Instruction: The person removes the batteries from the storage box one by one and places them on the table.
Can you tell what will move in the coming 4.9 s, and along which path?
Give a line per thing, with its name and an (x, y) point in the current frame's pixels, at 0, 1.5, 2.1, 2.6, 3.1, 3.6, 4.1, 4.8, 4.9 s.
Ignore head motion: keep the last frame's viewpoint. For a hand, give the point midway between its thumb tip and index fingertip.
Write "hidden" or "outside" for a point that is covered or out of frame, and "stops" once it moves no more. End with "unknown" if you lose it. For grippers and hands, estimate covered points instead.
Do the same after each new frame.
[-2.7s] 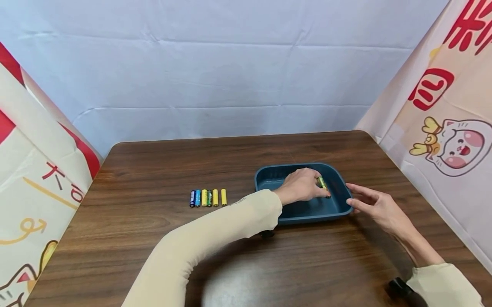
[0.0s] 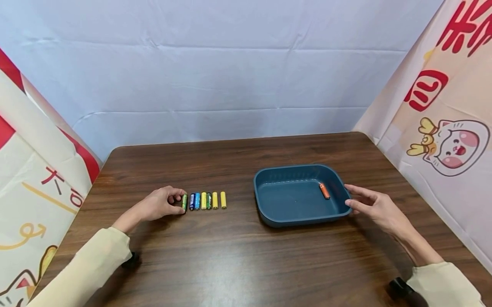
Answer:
left hand: (192, 203) (190, 189) (227, 174) (284, 173) (331, 178) (331, 183) (332, 191) (330, 196) (329, 196)

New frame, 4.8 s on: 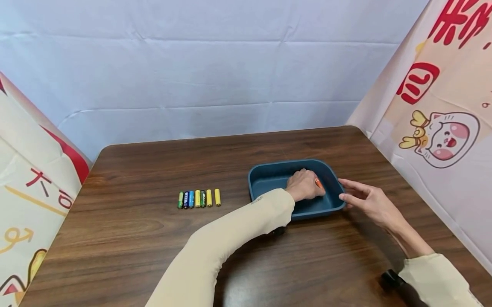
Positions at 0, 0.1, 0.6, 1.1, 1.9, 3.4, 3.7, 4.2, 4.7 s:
orange battery: (318, 184) (318, 184) (319, 179) (304, 176) (214, 165) (171, 199) stops
left hand: (324, 191) (323, 191) (324, 184) (312, 180) (222, 167) (179, 200) stops

